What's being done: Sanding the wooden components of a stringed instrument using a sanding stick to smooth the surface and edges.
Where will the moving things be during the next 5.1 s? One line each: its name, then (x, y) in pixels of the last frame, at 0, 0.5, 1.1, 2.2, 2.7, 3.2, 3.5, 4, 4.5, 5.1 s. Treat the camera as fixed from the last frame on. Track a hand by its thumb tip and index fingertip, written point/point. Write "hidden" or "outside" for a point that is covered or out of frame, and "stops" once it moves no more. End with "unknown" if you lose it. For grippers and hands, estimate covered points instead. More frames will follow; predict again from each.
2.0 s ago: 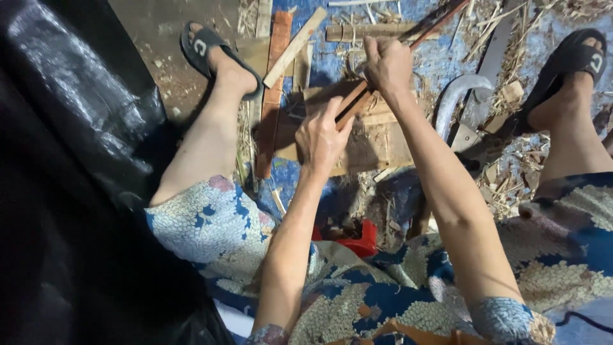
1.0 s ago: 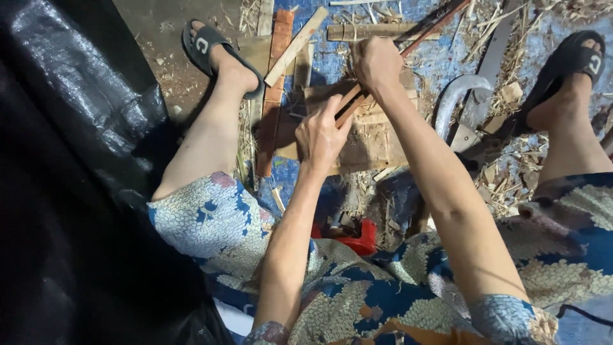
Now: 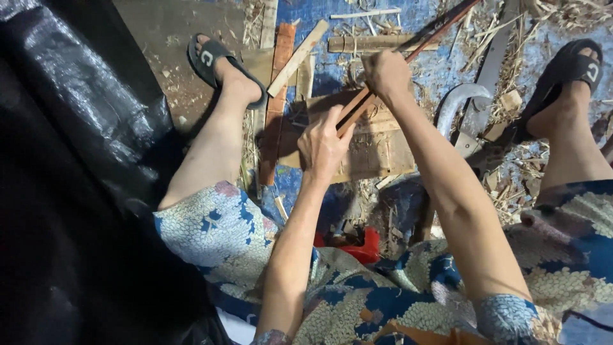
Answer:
wooden stringed instrument with round body: (356, 107) (358, 112) (353, 113) (359, 111) (363, 111) (364, 110) (364, 112) (360, 120) stops
right hand: (366, 54)/(374, 74) (361, 55)/(367, 81) (361, 58)/(365, 84) (365, 52)/(370, 75) (374, 51)/(374, 69) (376, 55)/(378, 65) (372, 57)/(376, 68) (374, 56)/(372, 78) stops

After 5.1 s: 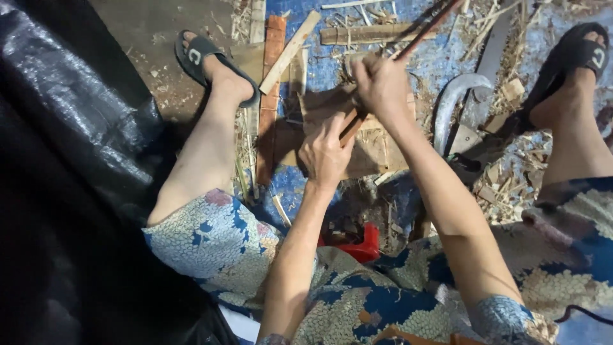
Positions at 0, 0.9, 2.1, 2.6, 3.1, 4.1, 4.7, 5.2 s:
wooden stringed instrument with round body: (353, 121) (353, 123) (359, 115) (350, 126) (350, 120) (328, 104) (336, 125) (342, 129)
left hand: (347, 133)/(341, 115) (348, 132)/(342, 113) (347, 136)/(343, 115) (347, 132)/(341, 114) (346, 128)/(339, 112) (321, 127)/(297, 104) (340, 141)/(326, 119) (346, 142)/(332, 123)
right hand: (359, 58)/(361, 81) (356, 61)/(360, 81) (369, 49)/(373, 62) (354, 60)/(356, 79) (347, 59)/(350, 74) (443, 71)/(428, 86) (352, 77)/(357, 97) (360, 65)/(365, 73)

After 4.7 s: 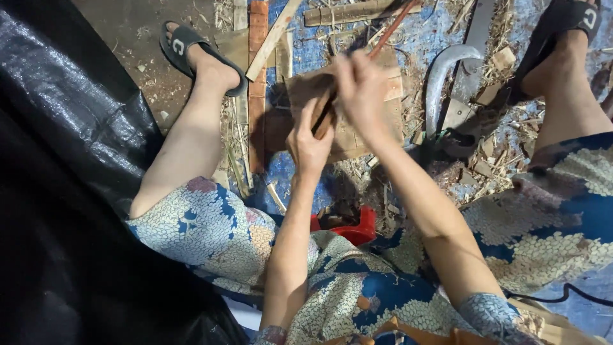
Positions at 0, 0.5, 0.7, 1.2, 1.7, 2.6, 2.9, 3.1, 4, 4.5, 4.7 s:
wooden stringed instrument with round body: (326, 108) (332, 112) (330, 113) (334, 114) (341, 110) (330, 126) (328, 129) (347, 104) (345, 98) (337, 93) (327, 94)
left hand: (330, 125)/(314, 102) (337, 125)/(320, 106) (335, 126)/(322, 108) (339, 129)/(324, 110) (341, 127)/(327, 109) (337, 130)/(324, 110) (333, 125)/(327, 118) (338, 128)/(323, 109) (339, 125)/(324, 107) (336, 98)/(315, 81) (324, 79)/(309, 61)
right hand: (338, 56)/(345, 78) (346, 43)/(351, 52) (343, 43)/(346, 62) (347, 50)/(351, 55) (341, 48)/(347, 45) (338, 68)/(336, 68) (325, 80)/(329, 80) (349, 29)/(358, 34) (397, 31)/(403, 44) (436, 78)/(425, 91) (436, 80)/(424, 89)

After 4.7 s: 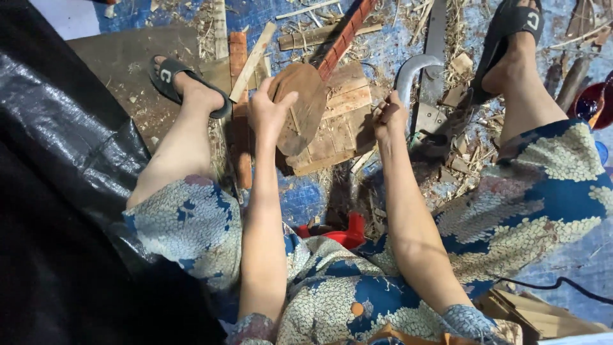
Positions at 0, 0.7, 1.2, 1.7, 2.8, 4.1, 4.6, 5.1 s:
wooden stringed instrument with round body: (301, 105) (306, 97) (307, 95) (327, 98) (318, 106) (317, 87) (329, 87) (325, 89)
left hand: (297, 93)/(282, 78) (283, 102)/(253, 86) (279, 111)/(249, 82) (307, 123)/(290, 103) (300, 127)/(276, 93) (298, 116)/(301, 118) (307, 123)/(306, 115) (308, 121)/(309, 119)
right hand: (401, 88)/(391, 97) (365, 77)/(347, 78) (353, 101)/(346, 76) (362, 100)/(360, 63) (366, 97)/(358, 64) (367, 80)/(376, 43) (384, 78)/(396, 37) (372, 81)/(380, 45)

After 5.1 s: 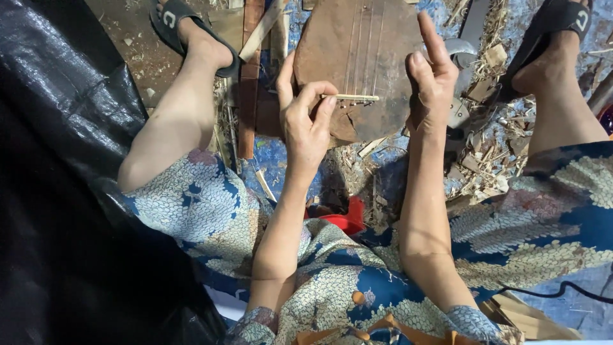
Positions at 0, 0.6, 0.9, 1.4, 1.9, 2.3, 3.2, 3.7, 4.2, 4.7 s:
wooden stringed instrument with round body: (358, 61) (358, 60) (348, 66) (318, 72) (316, 94) (318, 102) (321, 127) (330, 110) (327, 116) (328, 117)
small piece of sandpaper: (414, 109) (415, 112) (402, 113) (429, 88) (391, 76) hidden hidden hidden hidden hidden
left hand: (335, 97)/(336, 95) (325, 95)/(280, 55) (309, 85)/(296, 66) (308, 98)/(291, 80) (317, 120)/(298, 103) (318, 128)/(303, 112) (326, 131)/(309, 110) (332, 132)/(318, 115) stops
right hand: (411, 59)/(428, 18) (414, 58)/(434, 15) (399, 63)/(415, 24) (440, 43)/(423, 60) (390, 33)/(393, 64) (342, 45)/(350, 69) (307, 52)/(303, 61) (315, 58)/(322, 61) (312, 77)/(319, 79) (316, 79)/(321, 80)

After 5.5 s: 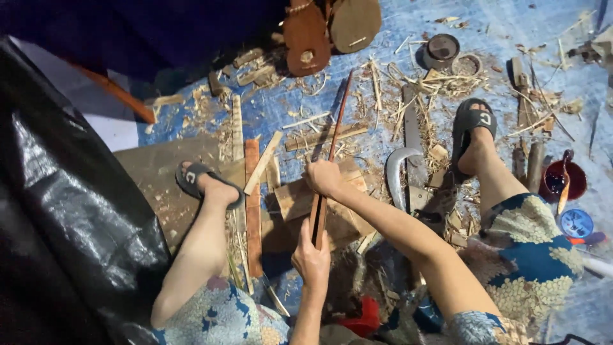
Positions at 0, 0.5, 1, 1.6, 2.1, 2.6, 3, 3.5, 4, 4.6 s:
wooden stringed instrument with round body: (319, 211) (318, 217) (319, 229) (317, 217) (320, 203) (318, 207) (317, 208) (318, 209) stops
small piece of sandpaper: hidden hidden hidden hidden (345, 165) (346, 172) (334, 175) (318, 168) (319, 190) hidden
right hand: (305, 176)/(316, 178) (293, 178)/(301, 183) (301, 188)/(306, 193) (305, 181)/(310, 183) (323, 129)/(308, 148) (330, 135)/(319, 152) (329, 147)/(326, 157) (324, 175)/(318, 162) (307, 184)/(316, 178) (302, 173)/(309, 175)

